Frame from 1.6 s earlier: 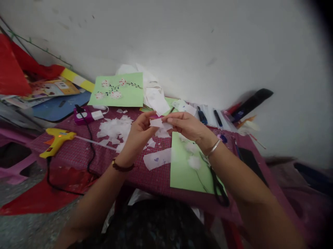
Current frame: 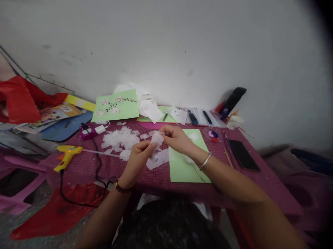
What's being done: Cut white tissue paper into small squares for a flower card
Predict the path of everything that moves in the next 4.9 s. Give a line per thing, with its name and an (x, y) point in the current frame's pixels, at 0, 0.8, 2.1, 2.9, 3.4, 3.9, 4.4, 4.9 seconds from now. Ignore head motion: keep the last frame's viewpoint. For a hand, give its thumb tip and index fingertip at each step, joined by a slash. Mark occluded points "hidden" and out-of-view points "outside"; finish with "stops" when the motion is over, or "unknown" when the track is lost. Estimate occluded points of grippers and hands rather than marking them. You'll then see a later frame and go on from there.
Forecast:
black scissors: hidden hidden hidden hidden hidden (167, 145) (140, 138) (146, 130)
folded white tissue piece: (157, 140) (151, 140) (157, 142) (110, 133) (93, 145) (109, 138) (111, 134) (125, 124)
left hand: (157, 144)/(156, 151) (156, 140)/(149, 154) (161, 143)/(160, 146) (112, 137)/(109, 141) (99, 148)/(99, 154) (114, 136)/(114, 143) (118, 132)/(118, 138) (132, 123)/(129, 129)

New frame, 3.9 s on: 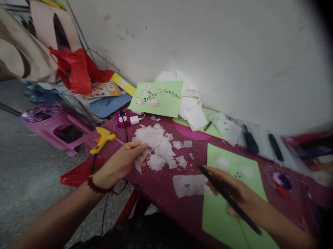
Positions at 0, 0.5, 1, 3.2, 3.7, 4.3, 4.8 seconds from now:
black scissors: (221, 190) (180, 158) (189, 150) (205, 143) stops
folded white tissue piece: (144, 147) (147, 141) (165, 133) (125, 158) (129, 160) stops
white tissue square: hidden hidden hidden (187, 144) (186, 138) (170, 134) hidden
left hand: (151, 145)/(148, 152) (156, 140)/(154, 148) (174, 132)/(168, 139) (129, 156)/(128, 159) (132, 157)/(133, 158) stops
right hand: (220, 212)/(205, 169) (182, 171)/(168, 151) (191, 160)/(180, 147) (191, 149)/(184, 150) (185, 132)/(181, 134) (176, 131)/(171, 132) (170, 125)/(167, 120)

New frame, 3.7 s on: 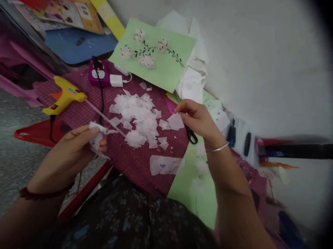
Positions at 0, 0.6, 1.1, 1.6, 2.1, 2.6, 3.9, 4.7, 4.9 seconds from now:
black scissors: (190, 134) (190, 134) (190, 134) (190, 134) (190, 134) (190, 134) hidden (175, 130) (170, 126)
folded white tissue piece: (98, 135) (97, 136) (92, 137) (149, 121) (167, 120) (181, 120) (155, 114) (145, 103) (143, 103)
narrow white tissue strip with blue marks: hidden hidden hidden hidden hidden (208, 126) (174, 146) stops
white tissue square: (175, 122) (159, 111) hidden hidden hidden hidden hidden hidden hidden
left hand: (102, 131)/(103, 133) (102, 131)/(102, 132) (100, 130)/(100, 135) (156, 118)/(153, 125) (172, 125)/(169, 105) (184, 125)/(189, 116) (155, 113)/(150, 119) (148, 103)/(146, 112) (145, 106)/(145, 113)
right hand: (176, 115)/(171, 115) (166, 109)/(160, 108) (161, 100)/(159, 92) (163, 132)/(155, 118) (170, 125)/(170, 125) (211, 121)/(211, 122) unknown

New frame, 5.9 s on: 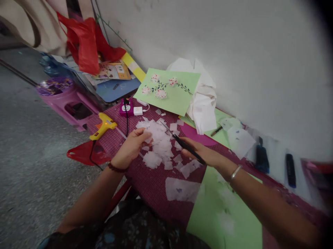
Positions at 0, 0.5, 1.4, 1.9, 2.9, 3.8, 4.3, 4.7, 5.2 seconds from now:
black scissors: (184, 145) (181, 146) (181, 148) (180, 149) (170, 146) (212, 172) (252, 209) (248, 204) (220, 208)
folded white tissue piece: (149, 133) (154, 133) (154, 134) (155, 135) (148, 121) hidden hidden hidden hidden
narrow white tissue strip with blue marks: (189, 168) (189, 168) (189, 168) (189, 168) (189, 168) (189, 168) (189, 168) (196, 164) (189, 146)
left hand: (154, 134)/(150, 136) (159, 134)/(155, 137) (157, 134)/(154, 137) (158, 135)/(155, 138) (151, 119)/(145, 126) (158, 125)/(154, 125) (186, 184)/(184, 182) (194, 169)/(189, 164) (186, 157)/(179, 152)
right hand: (180, 152)/(174, 141) (176, 155)/(171, 145) (176, 158)/(171, 148) (175, 157)/(171, 149) (169, 156)/(170, 151) (213, 181)/(208, 167) (255, 228)/(239, 196) (250, 220)/(237, 194) (221, 219)/(202, 191)

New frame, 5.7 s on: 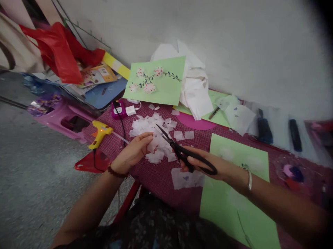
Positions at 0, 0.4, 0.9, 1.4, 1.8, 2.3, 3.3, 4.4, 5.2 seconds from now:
black scissors: (182, 152) (186, 149) (196, 129) (203, 152) (196, 157) (190, 150) (184, 147) (183, 146) (191, 148)
narrow white tissue strip with blue marks: (157, 140) (159, 133) (160, 129) (161, 132) (163, 136) (163, 134) (158, 134) (155, 132) hidden
left hand: (156, 137)/(155, 136) (160, 133)/(157, 137) (163, 130)/(160, 135) (164, 132)/(159, 138) (168, 135)/(162, 139) (169, 134)/(164, 137) (164, 135)/(160, 138) (160, 134)/(157, 139) (167, 141)/(164, 119)
right hand: (185, 160)/(177, 158) (187, 155)/(179, 153) (189, 140)/(186, 127) (200, 159)/(188, 141) (196, 167)/(181, 151) (191, 161)/(181, 149) (187, 155)/(178, 150) (186, 153)/(180, 151) (202, 155)/(186, 157)

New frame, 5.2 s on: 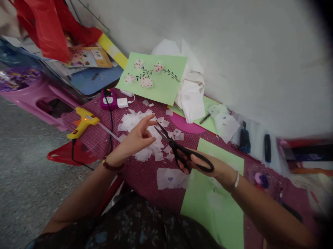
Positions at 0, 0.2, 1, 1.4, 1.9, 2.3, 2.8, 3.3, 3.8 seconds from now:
black scissors: (180, 149) (181, 152) (217, 164) (226, 169) (234, 185) (210, 186) (192, 177) (186, 172) (188, 172)
wide white tissue strip with blue heart print: (173, 178) (173, 178) (173, 178) (185, 179) (163, 145) (164, 146) (161, 146) (160, 145) (159, 142)
left hand: (157, 140)/(158, 117) (158, 131)/(161, 120) (177, 174)/(179, 170) (179, 176)/(181, 173) (164, 138)/(163, 137) (156, 137)/(157, 128) (151, 135)/(154, 129) (152, 135)/(153, 131) (163, 147)/(161, 136)
right hand: (190, 158)/(174, 158) (194, 162)/(175, 159) (215, 172)/(209, 157) (225, 179)/(219, 160) (232, 198)/(221, 171) (212, 202)/(197, 171) (193, 195)/(180, 169) (186, 185)/(179, 167) (195, 186)/(179, 170)

